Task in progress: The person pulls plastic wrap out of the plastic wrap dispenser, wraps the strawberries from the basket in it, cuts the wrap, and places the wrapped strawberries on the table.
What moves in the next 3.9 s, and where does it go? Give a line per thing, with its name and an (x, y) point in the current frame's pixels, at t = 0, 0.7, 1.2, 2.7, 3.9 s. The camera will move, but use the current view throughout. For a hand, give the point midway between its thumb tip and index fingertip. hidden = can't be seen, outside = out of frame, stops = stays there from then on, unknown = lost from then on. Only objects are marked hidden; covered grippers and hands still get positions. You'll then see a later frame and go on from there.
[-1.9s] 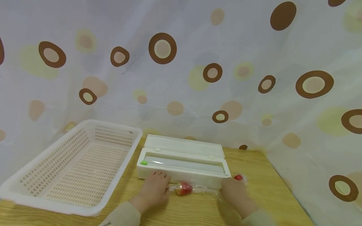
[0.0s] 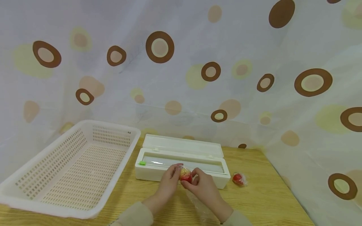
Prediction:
strawberry in clear plastic wrap: (186, 176) (178, 163) (189, 179) (189, 178) (233, 179)
left hand: (186, 164) (185, 157) (193, 170) (194, 170) (186, 169)
right hand: (189, 178) (186, 184) (193, 175) (194, 166) (233, 166)

